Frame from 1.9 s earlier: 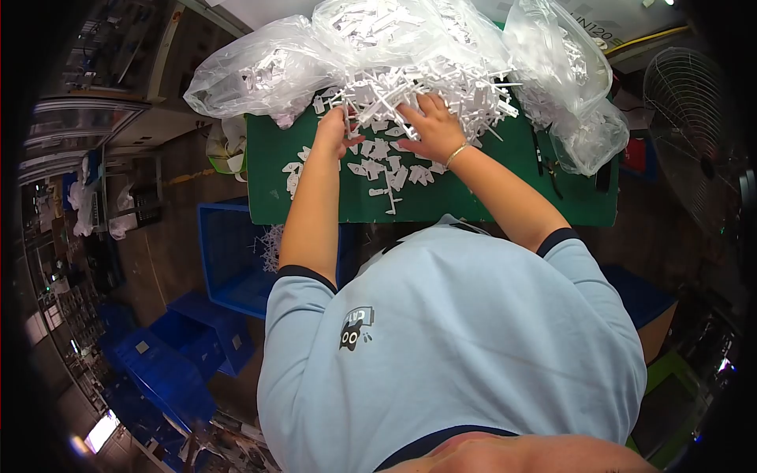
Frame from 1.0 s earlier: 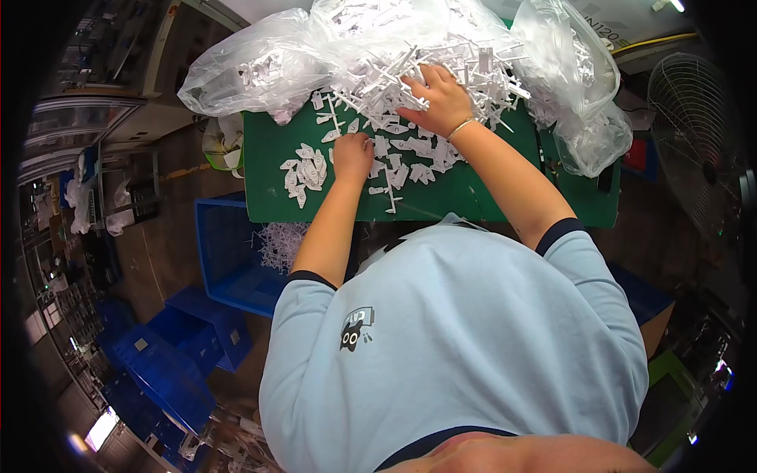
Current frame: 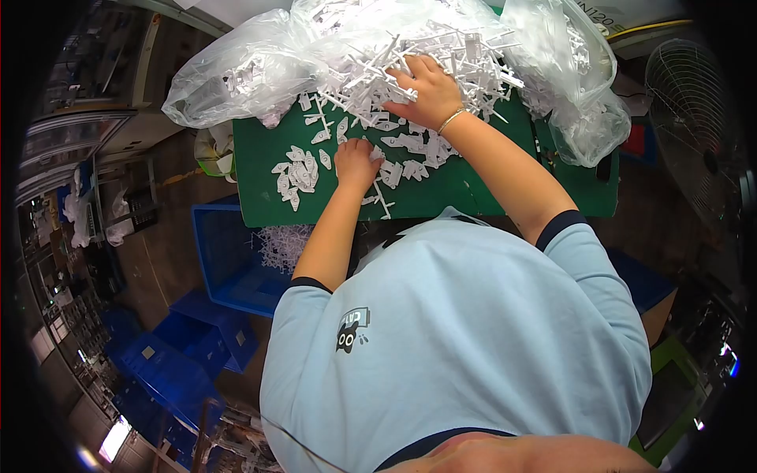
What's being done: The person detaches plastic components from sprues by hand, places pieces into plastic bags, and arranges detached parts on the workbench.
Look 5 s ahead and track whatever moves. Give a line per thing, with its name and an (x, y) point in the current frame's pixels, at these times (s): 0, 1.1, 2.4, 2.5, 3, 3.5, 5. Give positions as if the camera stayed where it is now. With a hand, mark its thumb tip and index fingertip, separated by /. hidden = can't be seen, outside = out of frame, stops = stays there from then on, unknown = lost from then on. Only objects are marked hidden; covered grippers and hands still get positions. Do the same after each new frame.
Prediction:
left hand: (379, 161)/(369, 151) (404, 141)/(407, 138) (403, 174)/(396, 161) (400, 178)/(395, 164) (384, 165)/(389, 148) (417, 149)/(416, 144) outside/(299, 3)

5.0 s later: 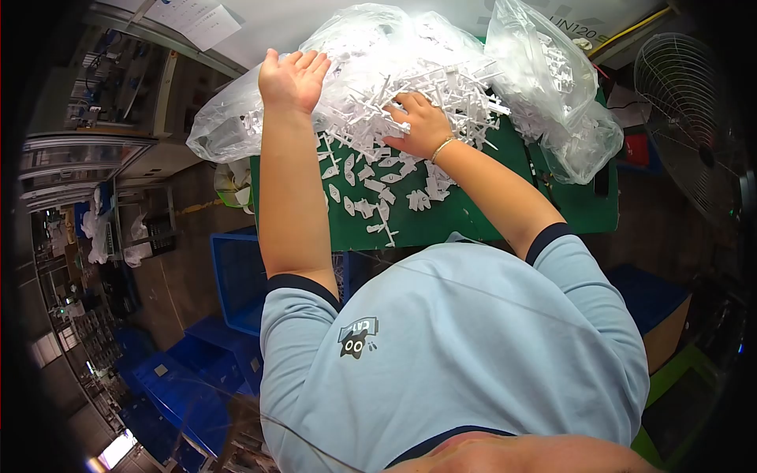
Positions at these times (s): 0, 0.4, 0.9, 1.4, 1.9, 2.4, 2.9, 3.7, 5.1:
left hand: (271, 50)/(302, 53) (328, 161)/(335, 165) (372, 189)/(374, 180) (367, 168)/(358, 167) (342, 141)/(339, 151) (368, 171)/(366, 163) (378, 192)/(382, 180) (414, 203)/(406, 195) (219, 132)/(233, 135)

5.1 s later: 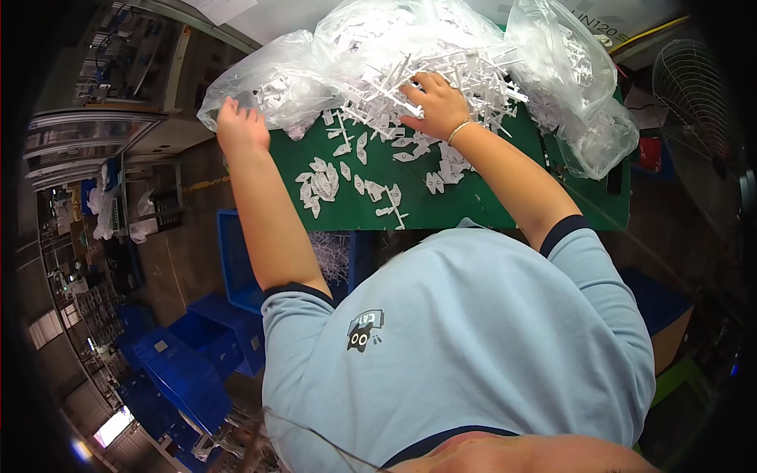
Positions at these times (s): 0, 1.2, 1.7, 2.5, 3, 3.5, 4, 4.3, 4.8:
white plastic sprue with attached parts: (394, 209) (394, 209) (394, 172) hidden hidden hidden hidden hidden hidden
few white plastic clips: hidden hidden hidden (388, 185) (388, 185) (349, 171) (349, 45) hidden hidden
left hand: (230, 103)/(245, 108) (390, 188)/(375, 195) (374, 167)/(377, 174) (393, 126)/(398, 129) (385, 190)/(387, 181) (348, 173)/(354, 169) (340, 32)/(347, 28) (368, 118)/(368, 121) (493, 170)/(490, 139)

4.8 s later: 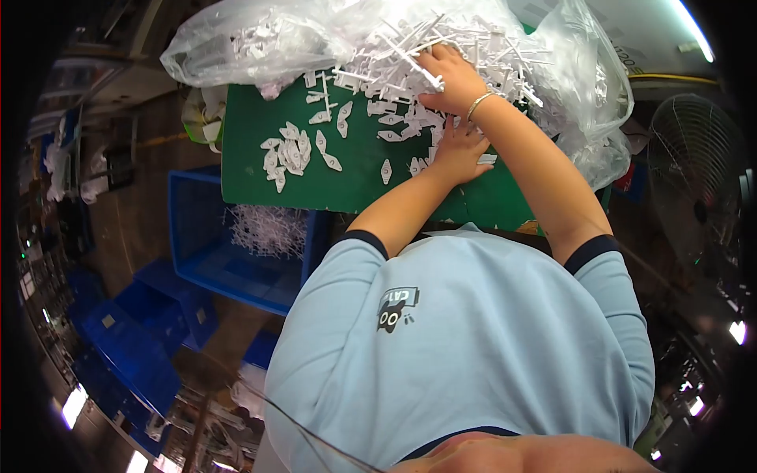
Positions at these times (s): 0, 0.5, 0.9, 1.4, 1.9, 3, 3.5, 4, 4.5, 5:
left hand: (488, 168)/(493, 135) (442, 138)/(435, 112) (452, 165)/(452, 137) (440, 118)/(434, 99) (457, 157)/(456, 127) (417, 131)/(420, 115) (433, 101)/(426, 90) (436, 115)/(425, 93) (437, 108)/(427, 82) (433, 115)/(426, 90)
right hand: (426, 96)/(415, 60) (428, 91)/(413, 52) (428, 92)/(413, 51) (429, 92)/(414, 50) (428, 87)/(412, 46) (430, 83)/(413, 45) (431, 88)/(415, 46) (432, 85)/(415, 45) stops

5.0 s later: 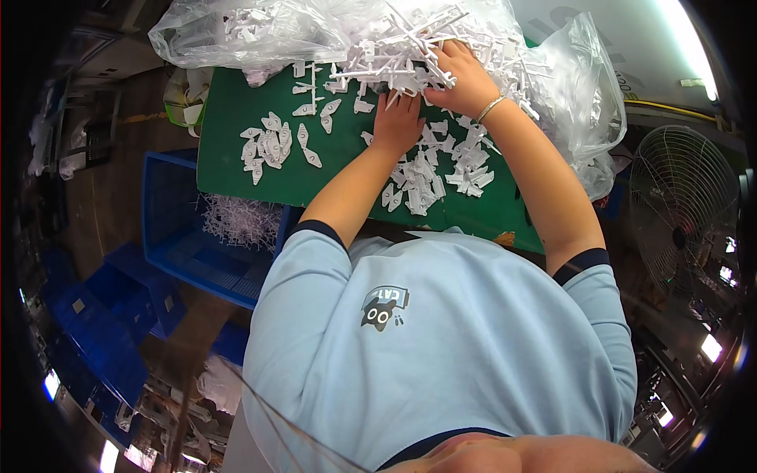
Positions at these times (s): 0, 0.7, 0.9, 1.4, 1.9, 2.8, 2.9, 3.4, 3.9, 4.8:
tangled pile of white plastic sprues: (441, 53) (436, 55) (434, 56) (430, 64) (430, 65) (435, 64) (436, 64) (440, 65) stops
white diamond-shaped plastic part: (367, 171) (367, 171) (367, 171) (367, 171) (367, 171) (367, 171) (367, 171) (330, 134) (327, 153) (327, 153)
left hand: (422, 119)/(418, 93) (401, 166)/(397, 135) (395, 169)/(393, 138) (360, 132)/(347, 115) (377, 163)/(369, 133) (329, 162)/(317, 137) (346, 164)/(336, 136) (334, 148)/(322, 123) (382, 227)/(392, 199) (406, 162)/(408, 153)
right hand: (431, 88)/(423, 49) (425, 89)/(414, 53) (423, 92)/(414, 53) (419, 100)/(414, 65) stops

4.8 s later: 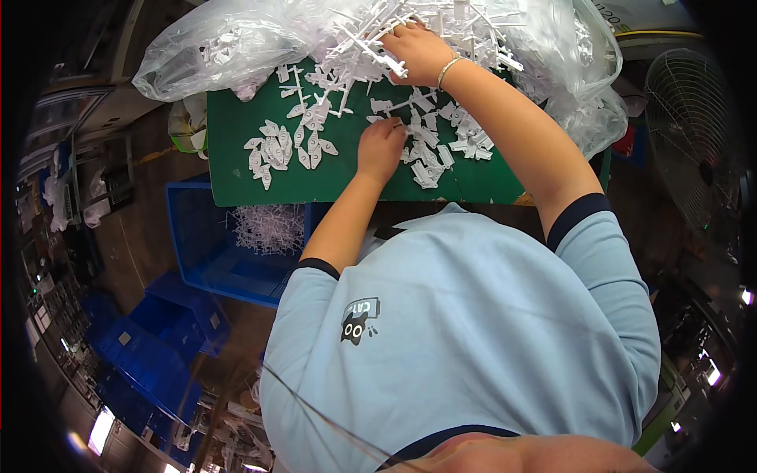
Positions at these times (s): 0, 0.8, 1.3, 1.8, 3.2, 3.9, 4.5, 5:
short white plastic sprue: (399, 106) (393, 95) (360, 92) (361, 93) (361, 93) hidden hidden hidden
small bunch of white plastic clips: hidden hidden hidden hidden (363, 119) (373, 122) (365, 118) (389, 119)
left hand: (403, 138)/(403, 128) (416, 102)/(411, 95) (350, 94)/(349, 92) (370, 128)/(368, 116) (360, 118)/(356, 118) (376, 127)/(377, 117) (359, 116)/(365, 113) (406, 116)/(404, 117)

